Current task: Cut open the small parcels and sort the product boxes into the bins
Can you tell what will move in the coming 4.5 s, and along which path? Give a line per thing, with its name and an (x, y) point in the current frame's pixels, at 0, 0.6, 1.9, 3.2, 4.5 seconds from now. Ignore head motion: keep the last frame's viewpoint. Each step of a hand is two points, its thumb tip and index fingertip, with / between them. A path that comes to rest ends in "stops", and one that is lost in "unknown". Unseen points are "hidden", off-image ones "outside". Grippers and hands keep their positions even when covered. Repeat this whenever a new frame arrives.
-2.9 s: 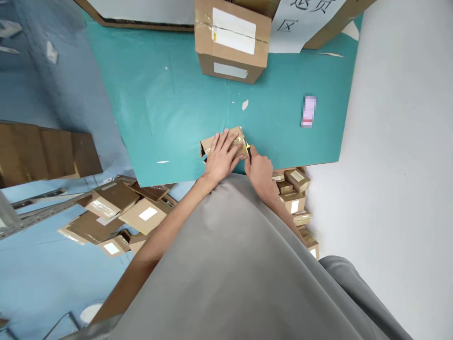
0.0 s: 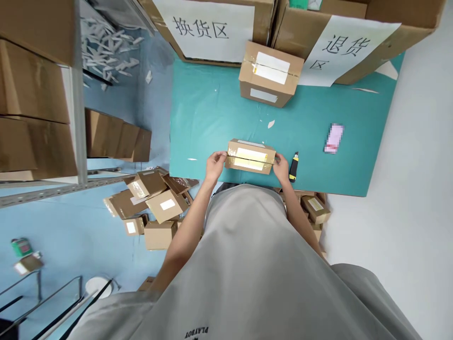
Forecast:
small oblong cardboard parcel: (250, 157) (248, 147) (255, 153) (247, 156) (245, 159)
clear bubble wrap: hidden (250, 150) (255, 155) (249, 152) (218, 119)
left hand: (227, 152)/(226, 154) (234, 164)/(237, 153) (253, 161)/(261, 160) (244, 150)/(244, 141) (232, 152)/(241, 143)

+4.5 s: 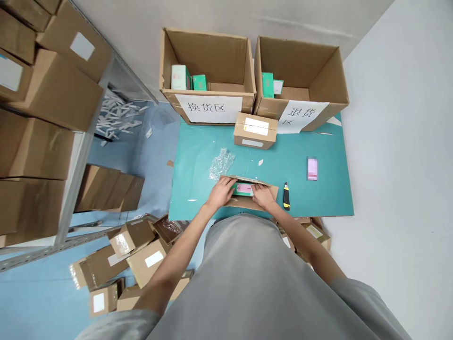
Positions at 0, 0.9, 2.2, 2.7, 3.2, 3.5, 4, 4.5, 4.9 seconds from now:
green and pink product box: (244, 190) (245, 189) (250, 166) (253, 166) (249, 166) (256, 166) (257, 170) (257, 169) (258, 174)
left hand: (233, 188)/(240, 181) (237, 197)/(241, 178) (248, 187)/(241, 167) (250, 188)/(241, 174) (247, 189)/(237, 183) (251, 190)/(242, 183) (249, 190)/(240, 187) (252, 193)/(242, 188) (250, 193)/(244, 184)
right hand: (255, 195)/(252, 187) (256, 196)/(252, 189) (258, 182)/(259, 175) (251, 180)/(262, 161) (255, 177)/(257, 166) (255, 172)/(266, 159) (258, 175)/(260, 161) (259, 172)/(270, 157) (263, 175)/(267, 162)

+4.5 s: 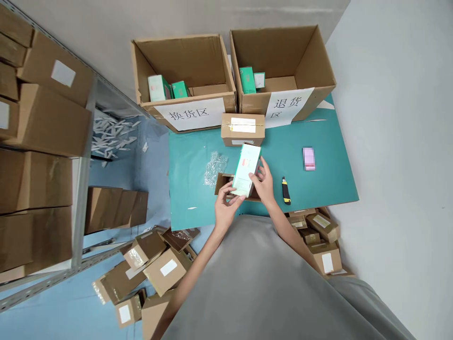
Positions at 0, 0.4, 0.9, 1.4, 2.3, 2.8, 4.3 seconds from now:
green and pink product box: (246, 170) (249, 174) (250, 170) (251, 174) (250, 181) (253, 179) (244, 166)
left hand: (243, 195)/(234, 191) (242, 195)/(237, 187) (245, 198)/(237, 182) (242, 199)/(237, 186) (232, 194)/(239, 191) (245, 201)/(237, 191) (233, 188)/(224, 183)
right hand: (248, 173)/(259, 155) (253, 175)/(258, 160) (247, 176)/(251, 164) (274, 160)/(272, 150) (266, 157)/(261, 155) (261, 157)/(257, 155) (264, 156)/(270, 154)

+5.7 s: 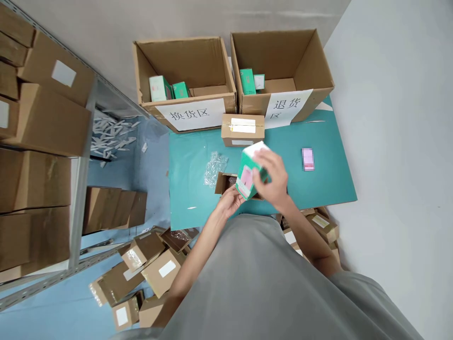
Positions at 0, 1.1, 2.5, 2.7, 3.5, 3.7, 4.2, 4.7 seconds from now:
clear bubble wrap: (215, 168) (215, 168) (215, 168) (215, 168) (215, 168) (213, 165) (216, 158) (243, 183)
green and pink product box: (253, 170) (239, 176) (261, 56) (255, 68) (259, 79) stops
left hand: (247, 187)/(244, 183) (228, 149)/(229, 155) unknown
right hand: (249, 171)/(249, 161) (240, 201)/(246, 185) (264, 67)/(260, 73) (260, 77)/(256, 82) (274, 166)/(272, 168) (266, 180)/(268, 179) (265, 185)/(276, 171) (257, 188)/(250, 189)

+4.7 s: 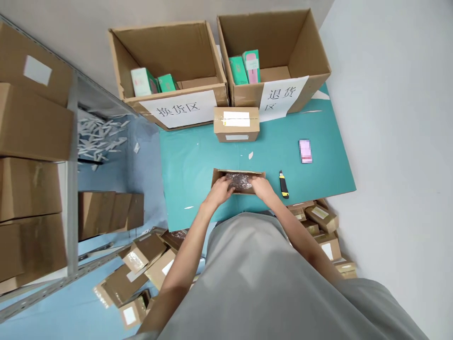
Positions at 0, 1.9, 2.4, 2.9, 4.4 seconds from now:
small oblong cardboard parcel: (239, 182) hidden (192, 203) hidden hidden
clear bubble wrap: (240, 180) hidden (190, 205) hidden hidden
right hand: (254, 184)/(248, 185) (284, 173)/(281, 171) (215, 202)/(215, 194) unknown

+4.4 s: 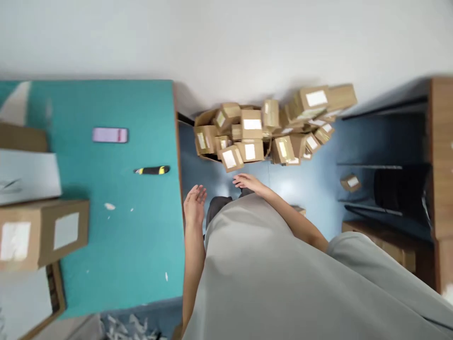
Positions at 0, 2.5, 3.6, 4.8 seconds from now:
oblong taped cardboard parcel: (284, 149) (287, 151) (104, 254) hidden
right hand: (235, 178)/(234, 180) (296, 166)/(299, 163) (181, 228)/(178, 221) (290, 157)/(290, 159)

